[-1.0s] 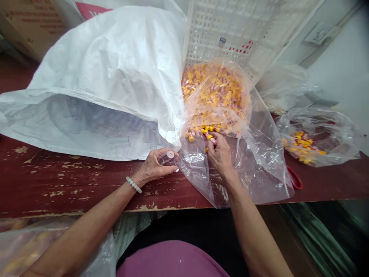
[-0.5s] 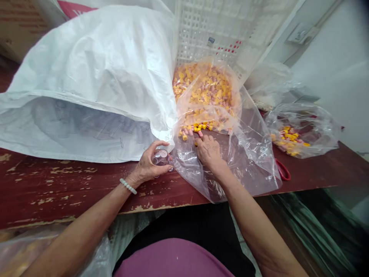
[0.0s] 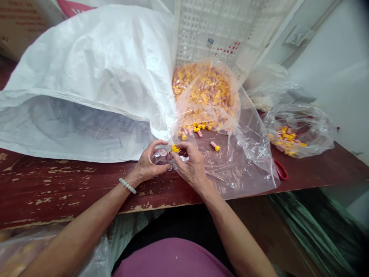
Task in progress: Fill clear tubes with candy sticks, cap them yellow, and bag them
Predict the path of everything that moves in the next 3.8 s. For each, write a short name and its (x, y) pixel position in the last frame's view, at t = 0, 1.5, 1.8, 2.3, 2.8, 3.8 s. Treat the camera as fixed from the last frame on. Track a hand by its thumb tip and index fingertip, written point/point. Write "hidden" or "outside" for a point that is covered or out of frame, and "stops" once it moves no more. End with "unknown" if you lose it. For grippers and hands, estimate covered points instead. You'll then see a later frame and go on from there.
yellow-capped pink candy stick: (177, 149) (169, 159) (171, 161) (172, 160) (171, 159) hidden
yellow-capped pink candy stick: (215, 146) (215, 146) (215, 146) (196, 146) (168, 152) hidden
right hand: (176, 151)/(178, 146) (165, 171)/(168, 162) (177, 163)/(178, 152) (196, 149)/(193, 144) (177, 152)/(165, 140) (159, 163)/(153, 161)

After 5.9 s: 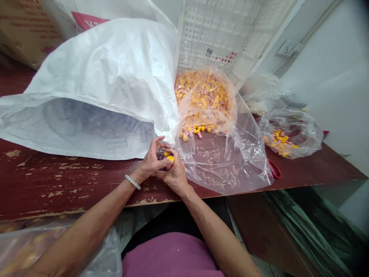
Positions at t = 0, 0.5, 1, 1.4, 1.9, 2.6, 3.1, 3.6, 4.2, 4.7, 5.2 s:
bunch of clear tubes: (164, 157) (170, 155) (163, 158) (165, 158) (167, 161) (170, 159) (165, 156) (169, 160) (169, 158) (171, 162) (167, 159)
yellow-capped pink candy stick: (171, 159) (177, 160) (169, 165) (168, 163) (172, 165) (168, 159) (167, 158) (172, 164) (170, 160) (168, 155) (164, 150)
yellow-capped pink candy stick: (166, 154) (174, 152) (172, 155) (173, 153) (174, 155) (179, 153) (175, 151) (179, 156) (184, 153) (175, 156) (171, 151)
yellow-capped pink candy stick: hidden hidden hidden hidden hidden hidden hidden (195, 131) (178, 153) hidden hidden
left hand: (171, 161)/(165, 138) (170, 165)/(174, 145) (171, 168)/(171, 152) (169, 169)/(172, 148) (175, 177)/(176, 149) (176, 170)/(173, 154) (174, 169)/(169, 152) (174, 170)/(173, 157) (177, 169)/(172, 153) (176, 166)/(172, 152) (171, 161)/(170, 150)
right hand: (156, 170)/(166, 151) (165, 165)/(176, 146) (169, 174)/(175, 145) (161, 169)/(177, 143) (158, 178)/(178, 145) (172, 174)/(182, 145) (156, 175)/(177, 143) (197, 132)/(196, 128) (180, 157)/(182, 147) (168, 173)/(174, 151) (166, 169)/(171, 144)

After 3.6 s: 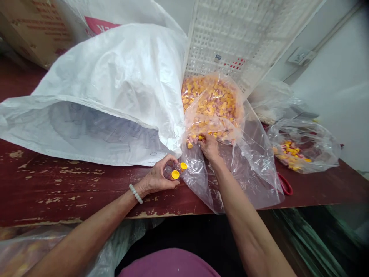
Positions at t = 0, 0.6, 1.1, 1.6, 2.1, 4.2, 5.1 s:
bunch of clear tubes: hidden hidden hidden hidden hidden (159, 160) (176, 164)
yellow-capped pink candy stick: (175, 175) (174, 170) (172, 164) (168, 159) (167, 158) hidden hidden
yellow-capped pink candy stick: (183, 166) (188, 163) (180, 166) (176, 160) (175, 159) hidden hidden
yellow-capped pink candy stick: (201, 138) (183, 163) hidden hidden hidden hidden hidden
left hand: (177, 181)/(177, 166) (180, 180)/(177, 163) (180, 178)/(176, 161) (175, 172)/(174, 159) (175, 169)/(179, 162) (169, 174)/(168, 159) (170, 160)/(170, 155)
right hand: (202, 139)/(201, 135) (185, 168)/(188, 158) (171, 184)/(179, 161) (169, 180)/(176, 154) (167, 179)/(175, 154) outside (189, 156)/(190, 154)

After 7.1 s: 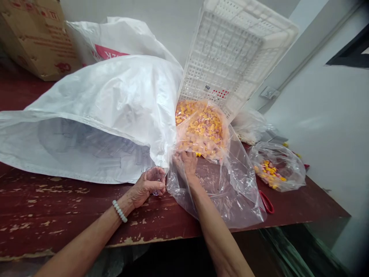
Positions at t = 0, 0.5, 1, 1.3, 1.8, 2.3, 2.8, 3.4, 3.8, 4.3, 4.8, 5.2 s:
bunch of clear tubes: (156, 179) (159, 182) (161, 185) (162, 185) (159, 187) (161, 185) (162, 188) (160, 189) stops
yellow-capped pink candy stick: hidden hidden hidden (174, 180) (166, 185) (170, 183) (164, 188) (161, 188) (156, 178) stops
yellow-capped pink candy stick: hidden hidden hidden hidden (199, 174) (199, 172) (192, 174) (179, 179) (166, 183) (163, 186) (164, 184) (165, 183)
left hand: (166, 185)/(164, 175) (171, 190)/(168, 180) (172, 193)/(171, 184) (172, 194)/(171, 185) (171, 198)/(166, 190) (172, 196)/(168, 187) (172, 199)/(170, 190) (172, 200)/(171, 189) (167, 192)/(169, 186) (166, 195)/(168, 189) (165, 191)/(168, 191) (169, 191)/(171, 188)
right hand: (174, 157)/(178, 154) (193, 168)/(191, 165) (198, 168)/(198, 167) (182, 180)/(174, 175) (175, 191)/(167, 184) (197, 171)/(199, 169) (170, 191)/(159, 186) (158, 158)/(161, 147) (155, 207)/(168, 175) (154, 203)/(163, 178) (153, 206)/(164, 179) (194, 174)/(197, 166)

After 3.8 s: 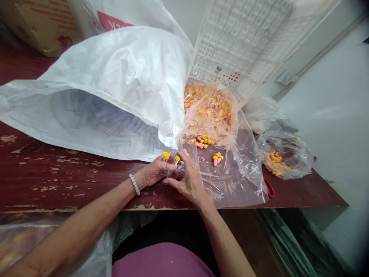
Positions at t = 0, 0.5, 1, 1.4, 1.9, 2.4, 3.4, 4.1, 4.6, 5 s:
bunch of clear tubes: (170, 165) (168, 167) (168, 167) (169, 168) (175, 168) (178, 172) (171, 174) outside hidden hidden
yellow-capped pink candy stick: (166, 156) (165, 157) (164, 157) (164, 157) (172, 166) (175, 174) (168, 164) outside hidden hidden
yellow-capped pink candy stick: (177, 159) (175, 161) (176, 160) (176, 159) (183, 166) (184, 174) (176, 168) outside hidden hidden
yellow-capped pink candy stick: hidden hidden hidden hidden (200, 149) (182, 167) (172, 163) hidden hidden hidden
left hand: (177, 169)/(178, 164) (176, 171)/(177, 167) (175, 168)/(177, 168) (178, 168)/(180, 166) (183, 179)/(182, 168) (180, 183)/(182, 176) (177, 177)/(178, 176) outside outside (128, 154)/(137, 150)
right hand: (166, 181)/(178, 154) (164, 178)/(172, 156) (164, 179)/(174, 157) (202, 156)/(204, 149) (199, 150)/(199, 147) (206, 139)/(203, 136) (167, 186)/(179, 159) (170, 195)/(177, 168) (179, 184)/(177, 175) (181, 183)/(178, 176)

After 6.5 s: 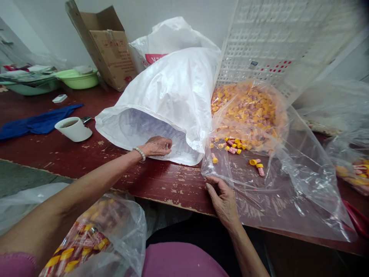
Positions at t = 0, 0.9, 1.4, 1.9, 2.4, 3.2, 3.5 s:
bunch of clear tubes: (168, 145) (170, 150) (171, 153) (177, 158) (178, 159) (191, 167) (191, 168)
yellow-capped pink candy stick: (261, 169) (261, 169) (261, 169) (261, 169) (256, 166) (216, 162) (206, 159)
left hand: (166, 149)/(169, 149) (185, 148)/(190, 147) (176, 160)/(178, 151) (184, 166)/(183, 153) (189, 168)/(186, 157) (198, 177)/(198, 168) (198, 178)/(199, 170)
right hand: (208, 184)/(206, 178) (208, 184)/(205, 179) (193, 158)/(189, 157) (184, 158)/(183, 152) (253, 164)/(249, 159) (218, 161)/(220, 159) (205, 160)/(208, 158)

